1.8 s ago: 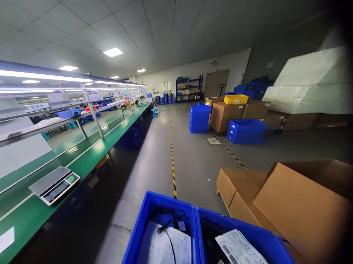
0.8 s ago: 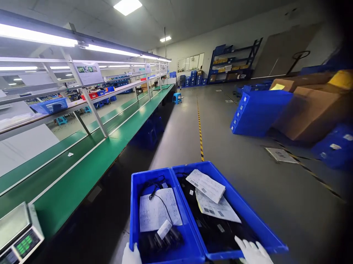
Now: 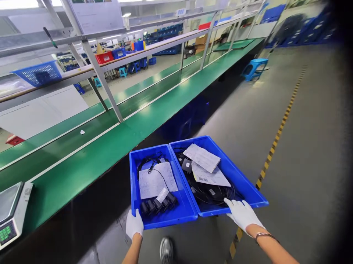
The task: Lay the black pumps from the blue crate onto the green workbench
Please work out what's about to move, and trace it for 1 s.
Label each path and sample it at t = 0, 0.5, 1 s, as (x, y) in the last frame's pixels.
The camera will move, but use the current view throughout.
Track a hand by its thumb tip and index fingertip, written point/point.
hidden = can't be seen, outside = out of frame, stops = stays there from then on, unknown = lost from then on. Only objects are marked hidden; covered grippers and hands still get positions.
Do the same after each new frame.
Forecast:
blue plastic crate: (158, 187) (167, 185) (165, 183)
blue plastic crate with black cables: (212, 176) (215, 168) (213, 164)
left hand: (135, 209)/(137, 213) (144, 207)/(147, 212) (144, 205)/(141, 207)
right hand: (233, 210)/(226, 200) (242, 194)/(229, 189) (228, 194)/(221, 190)

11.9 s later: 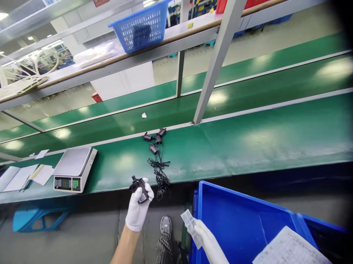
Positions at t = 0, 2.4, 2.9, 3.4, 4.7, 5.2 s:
black pump with cord: (140, 190) (98, 182) (127, 138) (125, 141) stops
black pump with cord: (162, 133) (162, 133) (162, 133) (162, 133) (156, 127) (126, 145)
small sheet of grey labels: (191, 227) (159, 182) (165, 177) (171, 172) hidden (170, 169)
left hand: (143, 187)/(147, 181) (93, 177)/(103, 168) (130, 135)/(128, 137) (128, 138)/(124, 138) (160, 127)/(159, 127) (123, 143)/(131, 144)
right hand: (194, 222)/(186, 217) (160, 181)/(159, 183) unknown

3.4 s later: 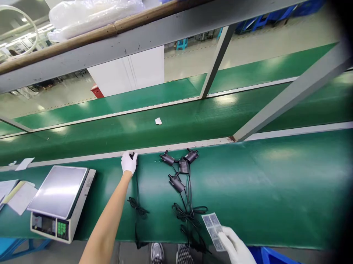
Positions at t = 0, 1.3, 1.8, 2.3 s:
black pump with cord: (191, 156) (190, 152) (142, 188) (126, 219)
small sheet of grey labels: (215, 231) hidden (211, 224) hidden
left hand: (136, 154)/(130, 152) (198, 154)/(192, 151) (135, 183)/(149, 180) (127, 221)/(141, 202)

